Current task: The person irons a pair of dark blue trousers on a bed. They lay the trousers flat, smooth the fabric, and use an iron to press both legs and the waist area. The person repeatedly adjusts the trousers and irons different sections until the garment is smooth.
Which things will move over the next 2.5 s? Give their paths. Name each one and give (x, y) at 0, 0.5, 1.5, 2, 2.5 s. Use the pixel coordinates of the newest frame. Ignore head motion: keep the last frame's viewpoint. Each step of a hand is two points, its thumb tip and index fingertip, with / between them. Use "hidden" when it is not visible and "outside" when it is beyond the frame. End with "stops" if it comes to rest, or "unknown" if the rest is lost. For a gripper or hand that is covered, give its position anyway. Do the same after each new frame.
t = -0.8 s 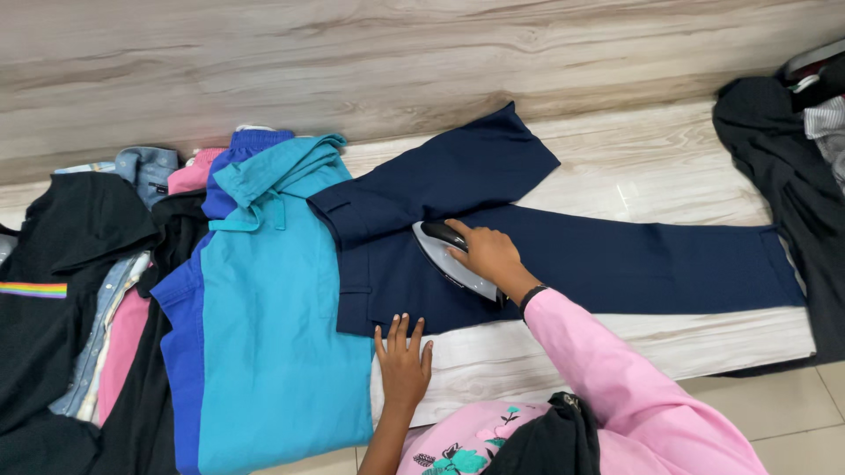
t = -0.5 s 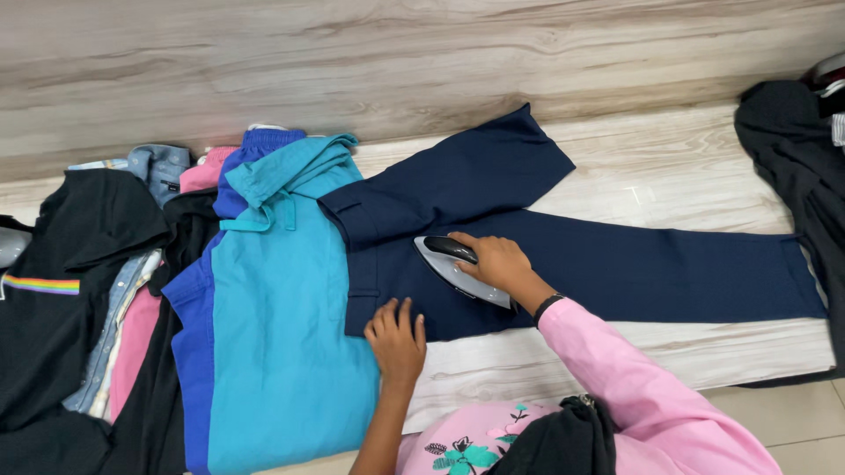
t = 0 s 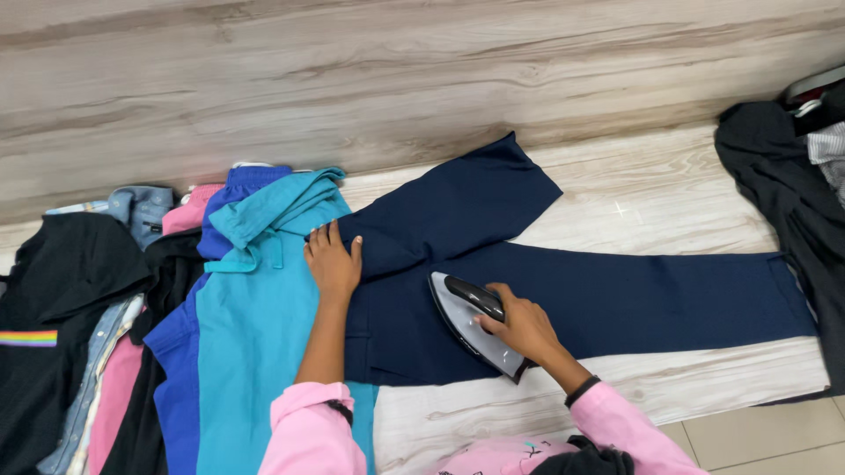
black and grey clothes iron: (475, 325) (655, 223) (732, 204) stops
dark blue trousers: (528, 280) (508, 292) (513, 311) (524, 304) (518, 305)
left hand: (358, 240)/(332, 223) (355, 253)/(331, 232) (402, 394)/(397, 390) (397, 355)/(399, 350) (345, 329)/(366, 307)
right hand: (474, 321)/(485, 295) (662, 258)/(671, 231) (524, 227)/(536, 203) (573, 205)/(560, 200) (572, 343)/(609, 295)

